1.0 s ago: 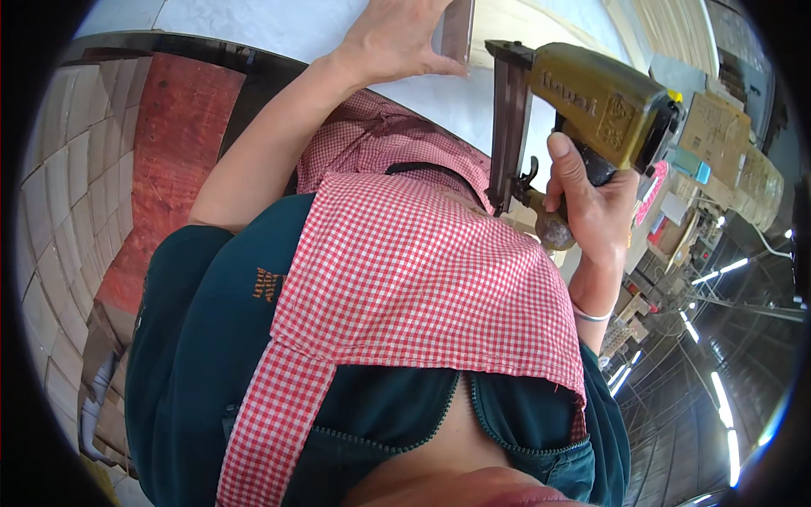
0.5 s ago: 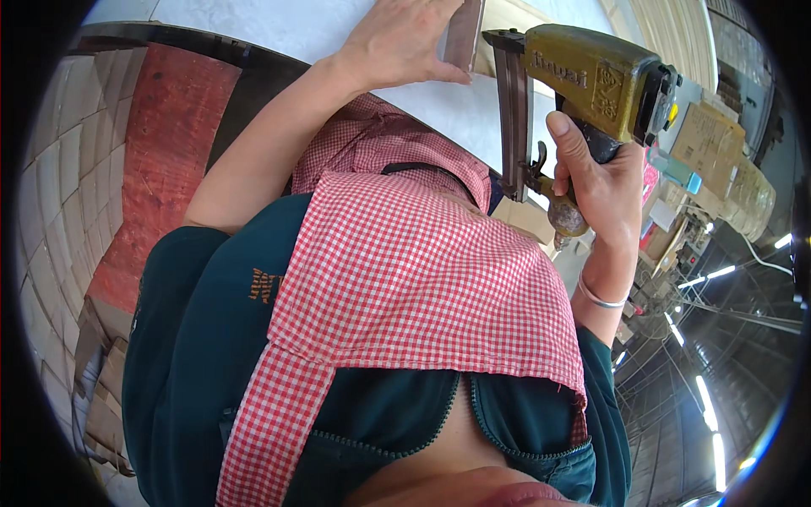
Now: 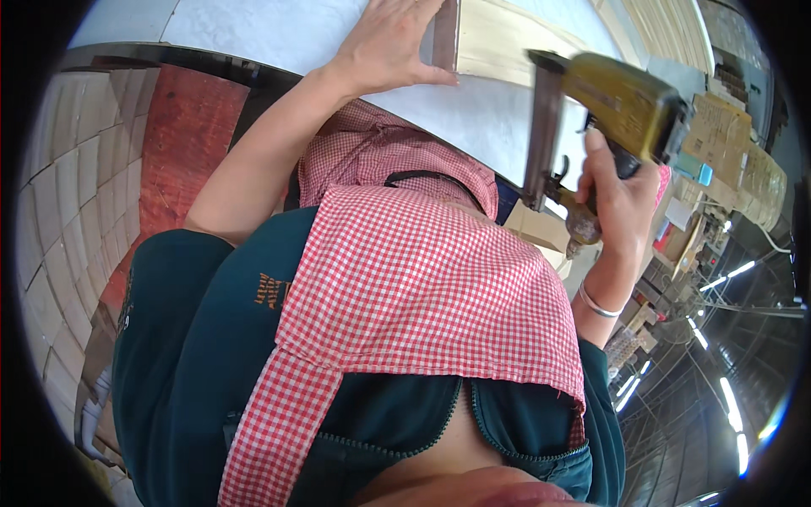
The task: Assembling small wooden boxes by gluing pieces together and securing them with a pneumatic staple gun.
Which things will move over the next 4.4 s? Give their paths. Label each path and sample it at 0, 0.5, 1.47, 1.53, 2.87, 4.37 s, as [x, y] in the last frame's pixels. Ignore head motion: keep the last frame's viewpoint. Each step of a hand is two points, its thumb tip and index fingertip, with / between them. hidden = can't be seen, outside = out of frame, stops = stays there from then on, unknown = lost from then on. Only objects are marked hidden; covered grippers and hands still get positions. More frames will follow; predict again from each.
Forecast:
pneumatic staple gun: [611, 117] [626, 183] [603, 188] stops
small open wooden box: [501, 41] outside outside outside hidden hidden
left hand: [459, 78]/outside outside [294, 61]/[280, 40] [290, 46]/[278, 18] unknown
right hand: [584, 134]/[586, 144] [602, 189]/[614, 190] [539, 96]/[557, 85] [520, 83]/[537, 70] [501, 71]/[511, 58] [621, 85]/[623, 87]

